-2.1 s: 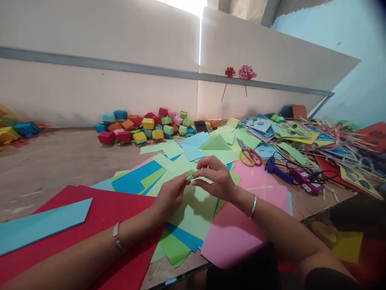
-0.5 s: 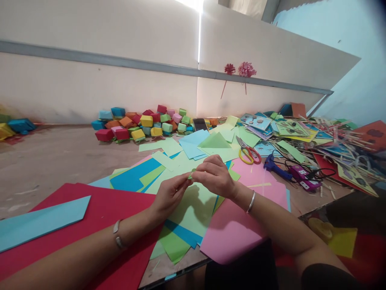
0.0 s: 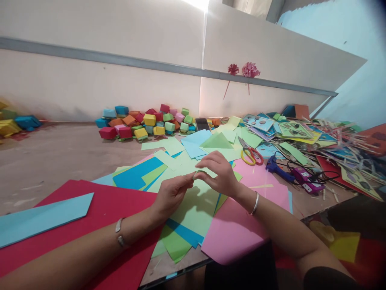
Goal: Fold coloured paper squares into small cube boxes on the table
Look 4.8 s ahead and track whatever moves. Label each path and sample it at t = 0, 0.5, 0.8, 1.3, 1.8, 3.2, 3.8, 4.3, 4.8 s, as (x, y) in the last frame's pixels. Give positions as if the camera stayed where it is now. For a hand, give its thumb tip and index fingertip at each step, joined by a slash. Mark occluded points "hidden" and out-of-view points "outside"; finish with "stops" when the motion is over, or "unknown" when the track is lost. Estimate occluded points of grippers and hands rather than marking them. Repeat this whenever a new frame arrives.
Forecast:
light green folded paper square: (195, 175) (195, 172) (194, 178) (196, 179) (197, 180) (194, 179) (195, 180) (195, 180) (191, 182)
blue hot glue gun: (277, 169) (277, 169) (277, 169) (277, 169) (277, 169) hidden (272, 166) (267, 149) (271, 153)
left hand: (190, 181)/(198, 176) (187, 175)/(190, 174) (190, 176)/(192, 177) (189, 177)/(192, 179) (187, 180)/(191, 184) (182, 186)/(182, 194) (182, 186)/(182, 194) (182, 186)/(182, 194) (182, 187)/(184, 191)
right hand: (194, 173)/(196, 171) (200, 166)/(200, 168) (197, 170)/(199, 178) (199, 174)/(200, 179) (204, 176)/(204, 180) (237, 164)/(226, 165) (282, 175)/(280, 172) (279, 149)/(276, 149) (204, 182)/(204, 183)

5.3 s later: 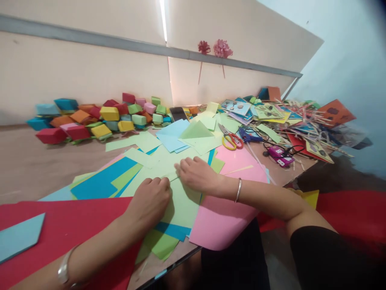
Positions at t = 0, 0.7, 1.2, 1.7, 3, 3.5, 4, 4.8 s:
light green folded paper square: (173, 176) (171, 174) (175, 172) (177, 176) (167, 183) (175, 184) (179, 183) (178, 180)
left hand: (159, 192)/(163, 196) (167, 181)/(160, 188) (168, 174)/(169, 168) (179, 183)/(171, 160) (168, 172)/(164, 165) (164, 176)/(164, 178) (174, 185)/(172, 188) (172, 182)/(173, 185)
right hand: (185, 174)/(183, 175) (184, 176)/(178, 177) (182, 171)/(178, 168) (183, 162)/(183, 170) (182, 165)/(173, 168) (184, 175)/(188, 181) (189, 182)/(188, 185) (182, 177)/(185, 183)

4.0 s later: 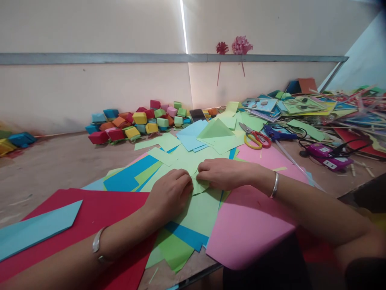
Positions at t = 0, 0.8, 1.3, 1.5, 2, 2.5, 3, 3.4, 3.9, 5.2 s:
light green folded paper square: (197, 183) (197, 179) (195, 179) (194, 178) (193, 166) (190, 162) (190, 161) (192, 161) (195, 155) (193, 155)
left hand: (192, 184)/(190, 188) (190, 180)/(192, 184) (187, 177)/(189, 172) (184, 174)/(187, 169) (187, 174)/(188, 159) (194, 169)/(191, 168) (191, 165)/(191, 165) (189, 167)/(191, 164) (185, 162)/(173, 161) (188, 166)/(177, 171)
right hand: (208, 182)/(207, 186) (201, 176)/(204, 183) (203, 174)/(202, 175) (203, 174)/(202, 175) (197, 173)/(198, 157) (194, 169)/(201, 165) (193, 169)/(201, 164) (193, 165)/(202, 165) (197, 158)/(205, 158) (195, 159)/(205, 158)

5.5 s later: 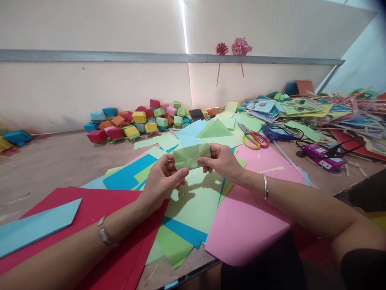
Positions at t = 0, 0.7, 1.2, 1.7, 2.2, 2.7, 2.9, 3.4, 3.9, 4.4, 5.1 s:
light green folded paper square: (192, 156) (190, 162) (191, 166) (193, 165) (192, 166) (193, 175) (195, 176) (192, 170) (194, 170) (195, 172) (195, 179)
left hand: (192, 168)/(182, 166) (193, 168)/(190, 171) (184, 164)/(186, 161) (186, 165)/(184, 167) (184, 164)/(182, 168) (184, 172)/(188, 172) (185, 173)/(189, 175) (182, 168)/(187, 163) (181, 165)/(185, 168) (188, 169)/(189, 171) (187, 176)/(191, 180)
right hand: (193, 160)/(203, 160) (191, 168)/(198, 165) (200, 163)/(195, 159) (195, 161)/(196, 163) (198, 162)/(198, 168) (204, 169)/(201, 174) (204, 170)/(201, 173) (203, 168)/(201, 169) (205, 166)/(204, 169) (202, 166)/(202, 172) (198, 171)/(202, 178)

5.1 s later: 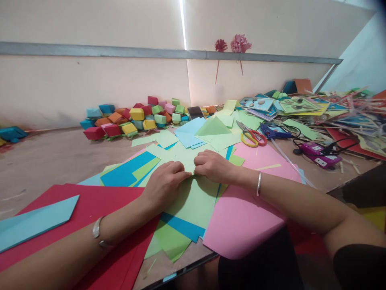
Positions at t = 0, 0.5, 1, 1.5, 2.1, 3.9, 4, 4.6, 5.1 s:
light green folded paper square: (193, 176) (193, 177) (192, 177) (194, 180) (193, 179) (199, 178) (197, 179) (194, 175) (190, 160)
left hand: (185, 173)/(190, 177) (182, 180)/(191, 183) (185, 185)/(187, 188) (194, 187)/(190, 190) (193, 187)/(186, 181) (195, 193)/(193, 182) (195, 192)/(191, 182) (188, 176)/(190, 160) (183, 164)/(179, 161)
right hand: (197, 168)/(200, 176) (207, 174)/(200, 182) (198, 178)/(199, 182) (197, 183)/(201, 187) (200, 183)/(202, 186) (212, 171)/(209, 174) (207, 175)/(205, 177) (201, 172)/(204, 175) (201, 155)/(201, 161)

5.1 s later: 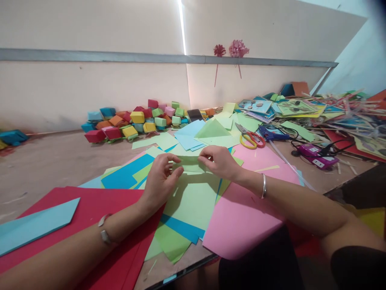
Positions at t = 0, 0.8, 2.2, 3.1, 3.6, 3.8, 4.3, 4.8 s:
right hand: (200, 157)/(201, 163) (198, 155)/(200, 161) (206, 158)/(208, 160) (199, 161)/(193, 153) (199, 157)/(195, 152) (200, 157)/(197, 151) (203, 158)/(200, 150) (203, 157)/(201, 150)

